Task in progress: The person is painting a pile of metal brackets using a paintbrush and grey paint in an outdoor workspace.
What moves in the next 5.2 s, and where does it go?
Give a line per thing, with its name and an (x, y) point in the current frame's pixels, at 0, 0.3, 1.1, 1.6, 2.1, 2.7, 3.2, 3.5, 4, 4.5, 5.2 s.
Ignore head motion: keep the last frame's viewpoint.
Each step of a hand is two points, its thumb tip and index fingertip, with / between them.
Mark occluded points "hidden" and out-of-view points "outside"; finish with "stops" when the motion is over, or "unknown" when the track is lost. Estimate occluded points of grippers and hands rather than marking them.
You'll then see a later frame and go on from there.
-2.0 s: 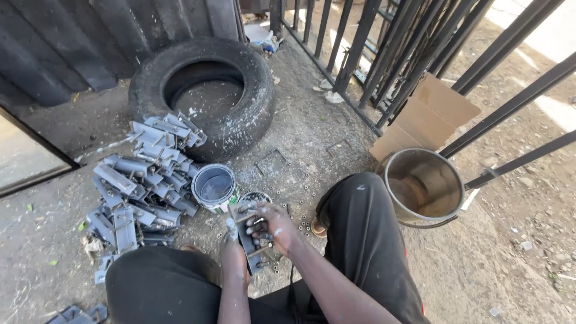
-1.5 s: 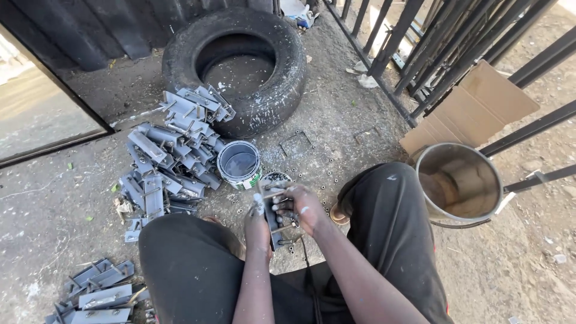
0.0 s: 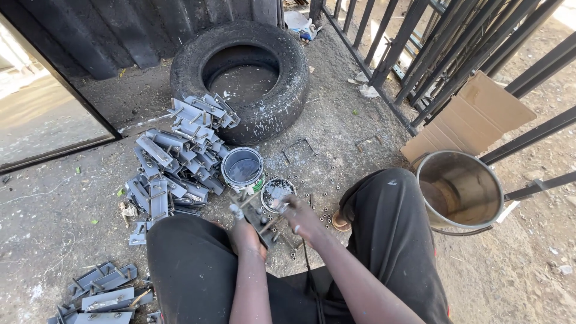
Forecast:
left hand: (231, 206)/(258, 212) (230, 216)/(253, 211) (242, 218)/(252, 213) (240, 202)/(255, 210) (250, 217)/(254, 219) (231, 212)/(257, 211) (234, 206)/(259, 214) (231, 203)/(258, 211) (241, 204)/(254, 208) (262, 213)/(252, 205) (244, 212)/(243, 207)
right hand: (276, 206)/(278, 206) (269, 212)/(268, 204) (274, 217)/(266, 210) (275, 214)/(269, 212) (272, 210)/(270, 212) (275, 216)/(268, 212) (276, 210)/(271, 210) (279, 213)/(274, 212) (269, 223)/(271, 225) (274, 215)/(279, 216) (271, 216)/(265, 225)

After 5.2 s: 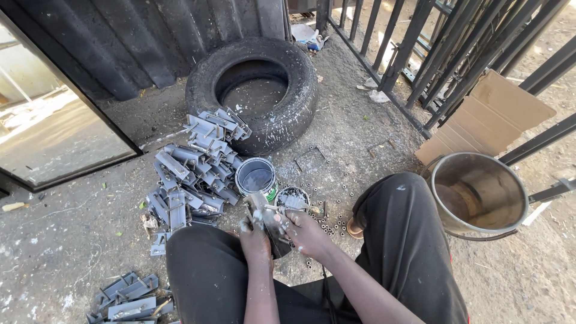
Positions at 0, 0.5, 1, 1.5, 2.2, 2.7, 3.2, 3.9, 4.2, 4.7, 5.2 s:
metal angle bracket with holes: (268, 225) (271, 229) (275, 217) (268, 229) (260, 162) (238, 127) (224, 121) (217, 117) (210, 119) (212, 120) (228, 122)
metal bar with two bolts: (273, 221) (269, 233) (279, 219) (302, 205) (328, 203) stops
paintbrush with green-tipped wooden handle: (302, 205) (302, 205) (302, 205) (302, 205) (302, 205) (301, 202) (292, 186) (249, 165) (252, 162) (256, 156) (273, 144)
left hand: (257, 220)/(257, 215) (263, 219)/(266, 221) (275, 222)/(274, 215) (253, 230)/(254, 225) (261, 162)/(262, 167) (240, 131)/(241, 131) (214, 126)/(221, 126) (213, 127)/(218, 126) (209, 125)/(213, 123) (208, 126)/(212, 125) (226, 123)/(228, 123)
right hand: (284, 223)/(278, 232) (311, 206)/(307, 202) (281, 232)/(289, 225) (308, 202)/(304, 201) (327, 213)/(332, 216) (312, 208)/(313, 204) (296, 191)/(295, 188) (253, 170)/(257, 172) (254, 172)/(257, 174) (257, 162)/(263, 166) (277, 149)/(281, 147)

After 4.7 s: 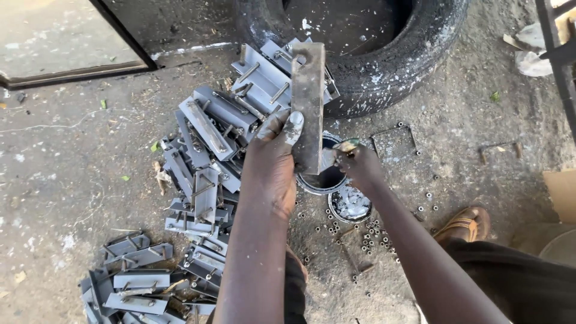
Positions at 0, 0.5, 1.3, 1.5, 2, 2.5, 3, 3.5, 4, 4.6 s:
metal angle bracket with holes: (308, 108) (333, 111) (385, 127) (406, 147) (414, 141) (408, 140) (396, 116) (400, 120) (408, 134) (423, 155)
paintbrush with green-tipped wooden handle: (338, 151) (372, 140) (548, 162) (544, 140) outside outside (543, 215) (573, 176) outside outside
left hand: (299, 123)/(302, 116) (332, 117)/(329, 110) (371, 137)/(373, 135) (393, 149)/(397, 149) (398, 140)/(401, 141) (392, 141)/(395, 139) (385, 124)/(389, 118) (384, 131)/(387, 123) (388, 138)/(392, 136) (401, 152)/(404, 151)
right hand: (333, 156)/(338, 161) (372, 145)/(375, 138) (532, 164)/(518, 141) (532, 144)/(517, 125) (556, 184)/(541, 163) (548, 177)/(532, 159) (510, 212)/(496, 207) (533, 179)/(527, 155) (566, 167)/(555, 157) outside

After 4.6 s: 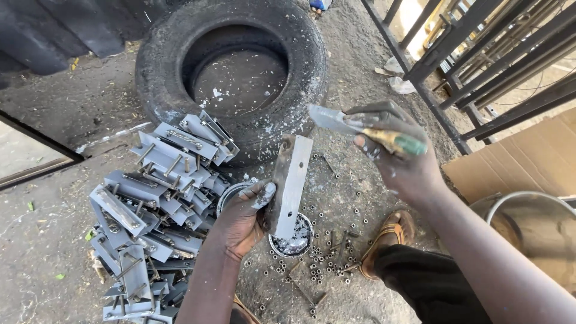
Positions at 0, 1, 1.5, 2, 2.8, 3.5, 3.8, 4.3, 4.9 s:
metal angle bracket with holes: (289, 186) (244, 170) (273, 186) (277, 176) (284, 186) (290, 167) (296, 168) (289, 165) (291, 153)
paintbrush with green-tipped wooden handle: (365, 130) (350, 151) (363, 132) (353, 135) (316, 157) (366, 114) (374, 112) (361, 117) (319, 148)
left hand: (270, 189)/(274, 187) (240, 198)/(237, 189) (274, 207)/(278, 203) (261, 212)/(264, 205) (265, 216)/(271, 208) (260, 205)/(263, 194) (266, 200)/(269, 189) (266, 194)/(268, 185) (264, 190)/(270, 187)
right hand: (359, 146)/(352, 137) (353, 163)/(344, 154) (362, 126)/(355, 125) (352, 130)/(345, 127) (327, 172)/(316, 154) (362, 118)/(362, 116) (371, 113)/(368, 112) (357, 124)/(358, 123) (323, 145)/(322, 141)

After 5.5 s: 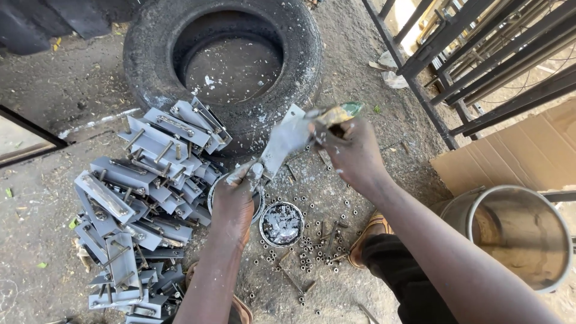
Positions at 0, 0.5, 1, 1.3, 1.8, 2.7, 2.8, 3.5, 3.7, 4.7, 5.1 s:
metal angle bracket with holes: (281, 144) (289, 152) (285, 145) (289, 146) (259, 133) (289, 141) (293, 143) (279, 132) (257, 120) (240, 214) (259, 203)
paintbrush with green-tipped wooden handle: (315, 125) (328, 114) (338, 113) (333, 124) (307, 153) (351, 113) (355, 106) (365, 99) (321, 147) (352, 128) (365, 120)
left hand: (257, 180)/(260, 173) (263, 184)/(266, 174) (258, 182)/(261, 171) (260, 183)/(264, 175) (244, 168)/(246, 166) (271, 178)/(272, 168) (273, 181)/(274, 172) (252, 171)/(258, 163) (238, 166)/(242, 160) (225, 225)/(227, 225) (251, 209)/(246, 212)
right hand: (319, 132)/(318, 120) (332, 116)/(327, 115) (339, 113)/(337, 113) (339, 114)/(334, 113) (313, 166)/(307, 148) (346, 132)/(341, 122) (352, 121)/(349, 113) (359, 109)/(357, 98) (321, 160)/(315, 150) (346, 140)/(346, 129) (358, 122)/(351, 114)

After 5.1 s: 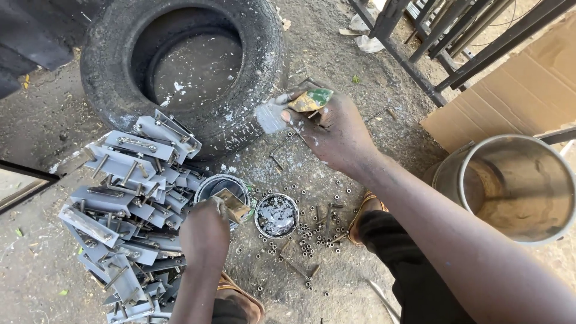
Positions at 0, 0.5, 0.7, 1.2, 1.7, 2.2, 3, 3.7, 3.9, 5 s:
metal angle bracket with holes: (230, 205) (205, 217) (200, 217) (132, 165) (101, 167) (95, 167) (165, 157) (212, 145) (205, 146) (195, 144)
paintbrush with green-tipped wooden handle: (292, 107) (274, 112) (276, 113) (226, 191) (219, 201) (219, 206) (263, 111) (267, 108) (249, 122) (289, 89)
left hand: (222, 212)/(218, 217) (174, 252)/(178, 246) (165, 261)/(176, 253) (115, 199)/(125, 189) (90, 193)/(110, 188) (82, 201)/(106, 193) (132, 180)/(153, 173) (191, 165)/(205, 169) (188, 163)/(204, 178) (168, 174)/(185, 182)
right hand: (285, 111)/(278, 103) (276, 123)/(271, 105) (275, 124)/(268, 114) (226, 194)/(230, 185) (218, 202)/(223, 202) (222, 210)/(225, 205) (277, 110)/(270, 111) (267, 102)/(266, 99) (252, 113)/(256, 110) (292, 84)/(293, 83)

